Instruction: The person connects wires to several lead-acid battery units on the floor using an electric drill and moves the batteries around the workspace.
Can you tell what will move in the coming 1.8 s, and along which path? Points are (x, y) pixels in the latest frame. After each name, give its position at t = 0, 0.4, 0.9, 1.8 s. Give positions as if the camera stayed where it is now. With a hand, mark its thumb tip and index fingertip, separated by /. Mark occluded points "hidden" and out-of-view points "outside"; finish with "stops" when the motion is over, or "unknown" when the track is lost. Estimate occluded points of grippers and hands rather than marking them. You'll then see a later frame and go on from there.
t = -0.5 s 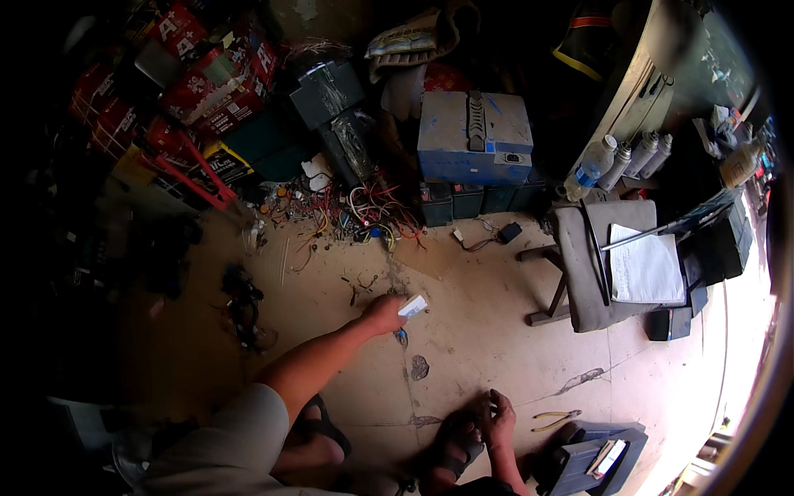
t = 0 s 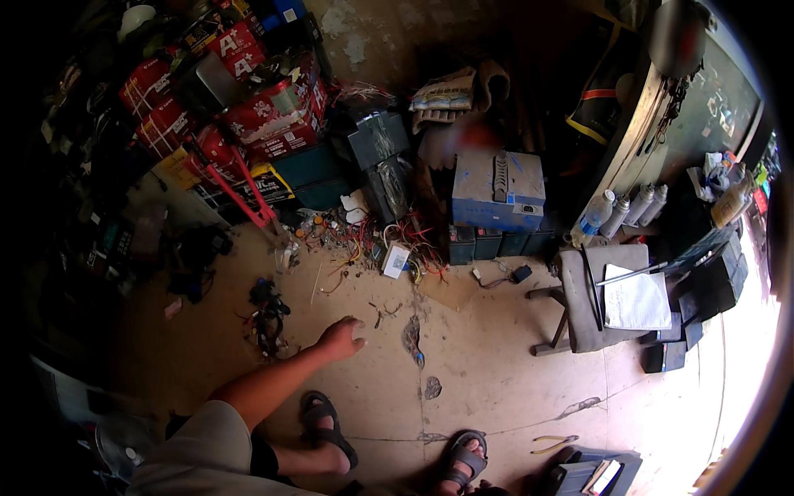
left hand: (360, 344)/(360, 327) (290, 397)/(303, 374) (260, 434)/(269, 409) (192, 456)/(180, 437)
right hand: (482, 459)/(495, 452) (472, 433)/(483, 424) (487, 436)/(495, 429) (585, 401)/(582, 399)

